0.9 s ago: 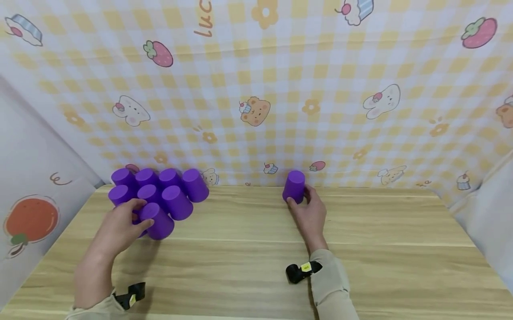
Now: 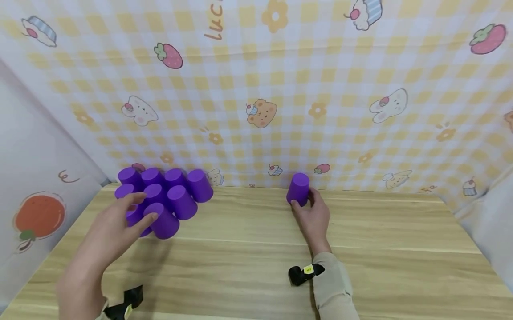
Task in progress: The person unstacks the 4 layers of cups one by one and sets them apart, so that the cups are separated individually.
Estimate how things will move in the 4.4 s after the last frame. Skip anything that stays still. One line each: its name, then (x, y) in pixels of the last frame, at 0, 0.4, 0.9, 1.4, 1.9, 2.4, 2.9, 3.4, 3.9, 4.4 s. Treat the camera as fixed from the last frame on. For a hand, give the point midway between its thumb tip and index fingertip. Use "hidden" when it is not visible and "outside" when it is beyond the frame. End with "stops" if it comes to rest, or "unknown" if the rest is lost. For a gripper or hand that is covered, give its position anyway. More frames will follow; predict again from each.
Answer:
purple plastic cup: (298, 189) (283, 195) (204, 219) (185, 224) (178, 224) (184, 227) stops
left hand: (146, 205) (135, 216) (118, 226) (124, 224) (126, 222) (197, 222) (271, 212) unknown
right hand: (298, 195) (283, 200) (206, 222) (188, 227) (190, 224) (263, 214) (321, 221) (335, 231) (336, 233) (333, 236)

